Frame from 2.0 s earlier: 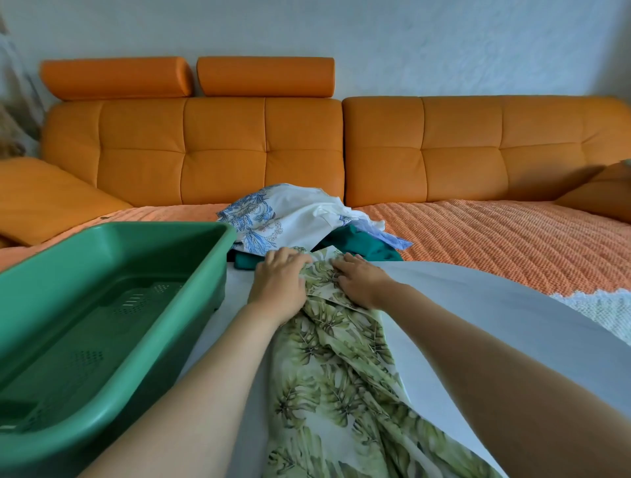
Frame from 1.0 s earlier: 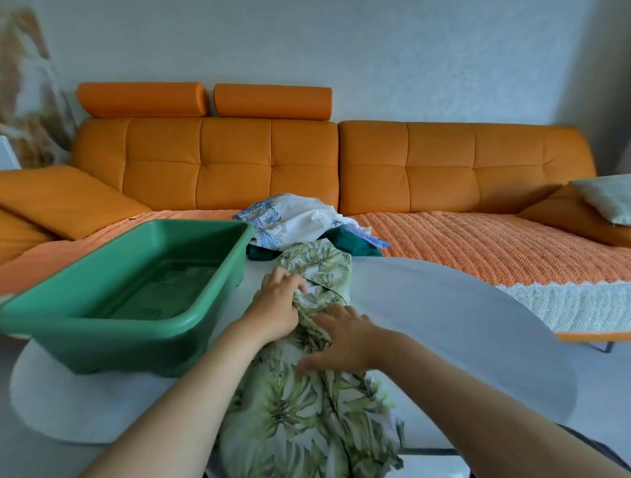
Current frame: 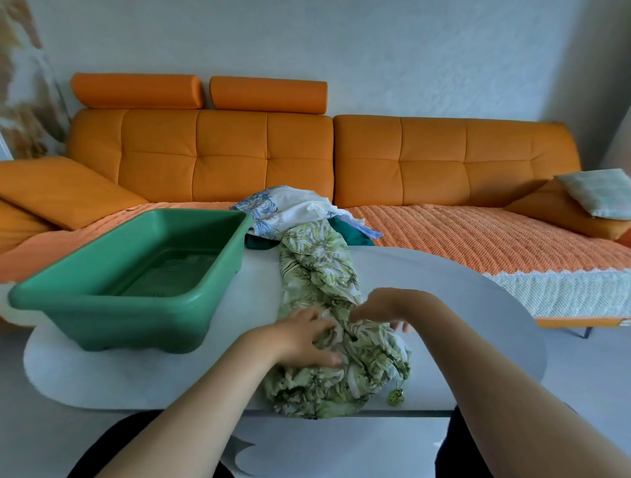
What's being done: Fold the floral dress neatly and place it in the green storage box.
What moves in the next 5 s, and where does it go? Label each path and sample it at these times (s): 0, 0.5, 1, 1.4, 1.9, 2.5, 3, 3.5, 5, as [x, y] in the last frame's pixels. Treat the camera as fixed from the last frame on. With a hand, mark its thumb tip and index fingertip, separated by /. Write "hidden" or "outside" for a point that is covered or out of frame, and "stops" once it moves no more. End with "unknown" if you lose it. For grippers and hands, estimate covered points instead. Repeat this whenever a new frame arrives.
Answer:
green leaf-print floral dress: [330, 320] [310, 335] [298, 340] [296, 345] [302, 340] [300, 328] [298, 326] [326, 316] [339, 326]
left hand: [342, 360]/[336, 316] [284, 294]/[293, 306] [239, 368]/[248, 380] [255, 323]/[250, 337] [294, 282]/[280, 293] [274, 274]/[279, 258] [286, 294]/[274, 274] [296, 284]/[302, 256] [330, 390]/[334, 344]
right hand: [349, 316]/[371, 314] [304, 332]/[303, 329] [308, 366]/[301, 321] [295, 343]/[300, 322] [322, 272]/[306, 274] [305, 276]/[305, 263] [324, 266]/[322, 270] [356, 264]/[349, 263] [345, 380]/[334, 334]

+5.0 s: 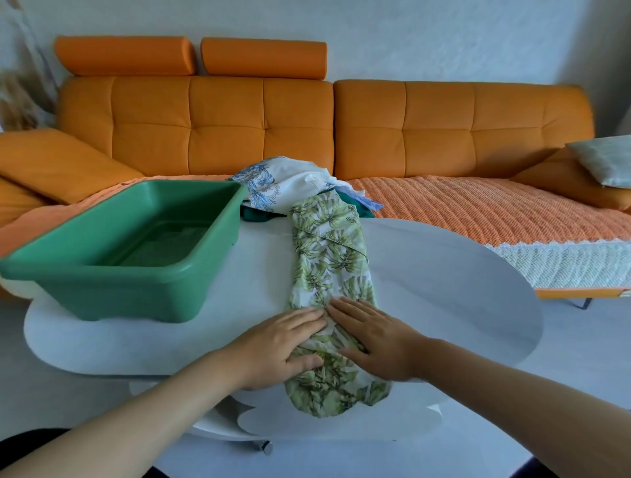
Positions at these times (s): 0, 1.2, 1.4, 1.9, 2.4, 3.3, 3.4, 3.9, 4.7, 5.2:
green leaf-print floral dress: [333, 296] [332, 257] [333, 259] [335, 252] [330, 258] [330, 241] [332, 243] [341, 260] [334, 255] [335, 253]
left hand: [323, 357]/[329, 314] [312, 267]/[308, 248] [316, 270]/[330, 263] [340, 271]/[344, 253] [313, 282]/[318, 258] [310, 273]/[308, 285] [314, 261]/[300, 275] [327, 256]/[336, 237] [331, 282]/[323, 285] [331, 306]/[328, 268]
right hand: [338, 348]/[329, 304] [356, 264]/[362, 239] [358, 274]/[340, 250] [356, 256]/[351, 246] [342, 291]/[337, 264] [373, 285]/[368, 284] [372, 269]/[378, 274] [371, 259]/[364, 235] [351, 303]/[342, 259] [370, 288]/[342, 255]

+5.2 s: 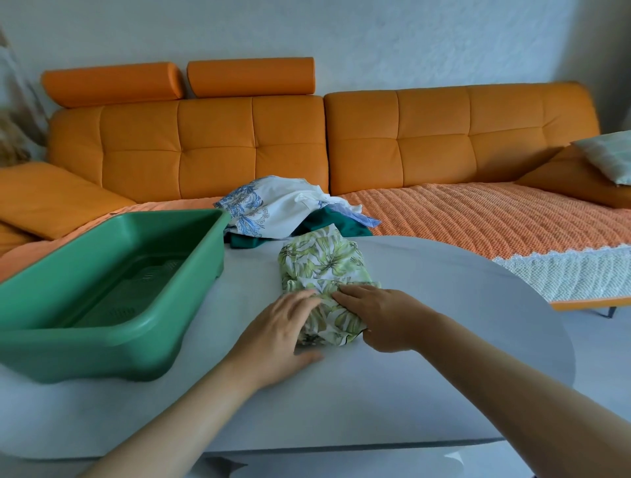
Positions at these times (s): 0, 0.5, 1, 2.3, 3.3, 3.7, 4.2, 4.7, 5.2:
green leaf-print floral dress: [325, 286] [327, 277] [327, 281] [329, 277] [318, 283] [320, 301] [313, 300] [323, 301] [306, 305]
left hand: [323, 350]/[317, 304] [267, 326]/[283, 317] [336, 344]/[329, 287] [339, 322]/[337, 279] [308, 299]/[299, 278] [297, 271]/[296, 280] [283, 280]/[291, 280] [314, 283]/[317, 266] [288, 288]/[291, 279]
right hand: [367, 324]/[333, 287] [380, 302]/[340, 280] [358, 340]/[348, 304] [353, 262]/[360, 264] [351, 312]/[334, 272] [341, 282]/[345, 253] [334, 264]/[337, 245] [326, 264]/[324, 270] [314, 294]/[308, 273]

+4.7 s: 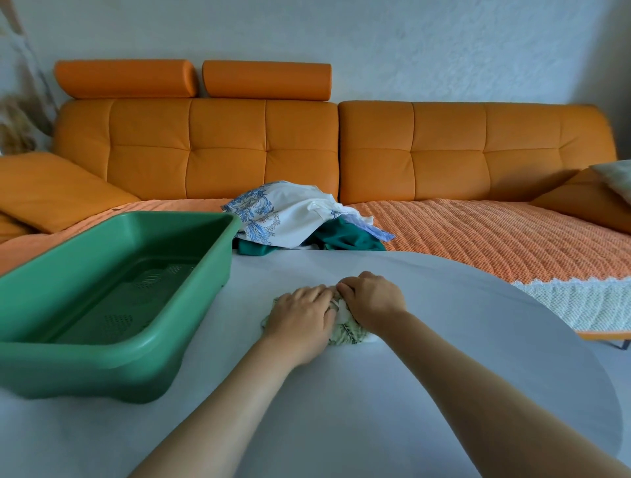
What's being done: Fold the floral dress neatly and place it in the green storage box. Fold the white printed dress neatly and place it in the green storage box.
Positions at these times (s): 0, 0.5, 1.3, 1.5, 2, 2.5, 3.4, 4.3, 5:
green leaf-print floral dress: [337, 320] [319, 324] [343, 344] [342, 347] [338, 347] [229, 251] [122, 309] [93, 312] [96, 308]
left hand: [330, 301]/[333, 282] [300, 304]/[303, 294] [325, 323]/[305, 351] [318, 305]/[324, 311] [321, 306]/[319, 283] [187, 204]/[195, 163] [84, 310]/[105, 291] [30, 287]/[41, 256] [102, 219]/[111, 202]
right hand: [342, 281]/[339, 286] [330, 314]/[322, 289] [349, 308]/[334, 298] [328, 319]/[353, 290] [325, 320]/[344, 277] [193, 221]/[230, 160] [96, 306]/[136, 272] [64, 324]/[98, 270] [135, 208]/[144, 207]

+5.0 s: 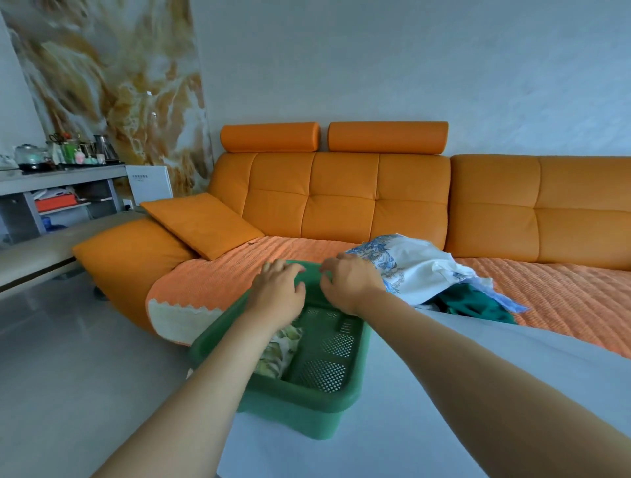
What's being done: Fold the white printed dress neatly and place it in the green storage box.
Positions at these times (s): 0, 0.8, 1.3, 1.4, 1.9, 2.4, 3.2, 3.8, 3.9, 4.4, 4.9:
white dress with blue print: [414, 269] [411, 260] [430, 259] [434, 262] [454, 324] [489, 412] [489, 431] [461, 427] [461, 437] [451, 459] [470, 435]
left hand: [301, 278]/[303, 264] [412, 295]/[411, 270] [406, 262]/[421, 259] [416, 263]/[437, 259] [478, 376]/[478, 378] [492, 436]/[490, 438] [443, 337]/[475, 301] [408, 392]/[405, 404] [402, 388]/[406, 399] [415, 417]/[438, 404] [420, 387]/[435, 394]
right hand: [325, 273]/[324, 269] [444, 288]/[432, 275] [447, 276]/[453, 269] [457, 298]/[457, 282] [530, 379]/[511, 372] [499, 381]/[491, 395] [467, 350]/[474, 358] [483, 414]/[470, 404] [473, 422]/[471, 423] [488, 425]/[445, 389] [561, 394]/[553, 376]

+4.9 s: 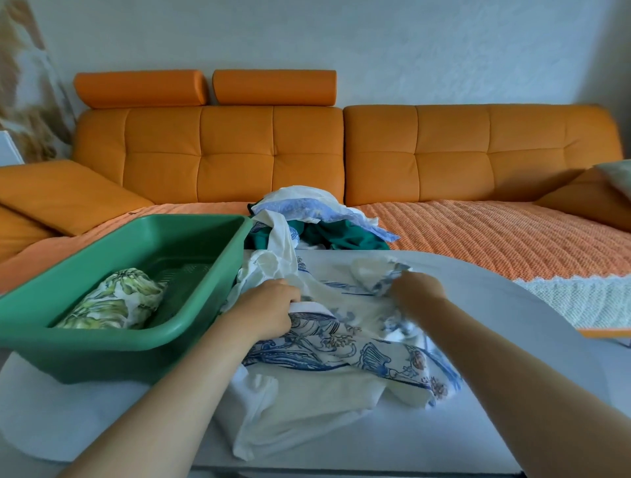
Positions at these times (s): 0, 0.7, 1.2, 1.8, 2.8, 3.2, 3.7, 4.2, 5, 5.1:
white dress with blue print: [325, 345] [344, 338] [340, 335] [358, 357] [349, 348] [332, 341] [336, 341] [361, 336] [363, 327] [363, 326]
left hand: [277, 313]/[289, 315] [330, 338]/[322, 301] [317, 351]/[287, 316] [356, 318]/[355, 298] [350, 301]/[347, 273] [328, 290]/[306, 267] [329, 289]/[310, 261] [338, 299]/[317, 269] [329, 275]/[313, 253] [331, 278]/[320, 256]
right hand: [403, 294]/[400, 282] [366, 316]/[366, 292] [321, 360]/[326, 314] [372, 334]/[403, 292] [394, 290]/[402, 285] [358, 289]/[360, 268] [361, 307]/[385, 285] [391, 286]/[394, 264] [387, 271]/[393, 255] [380, 280]/[383, 271]

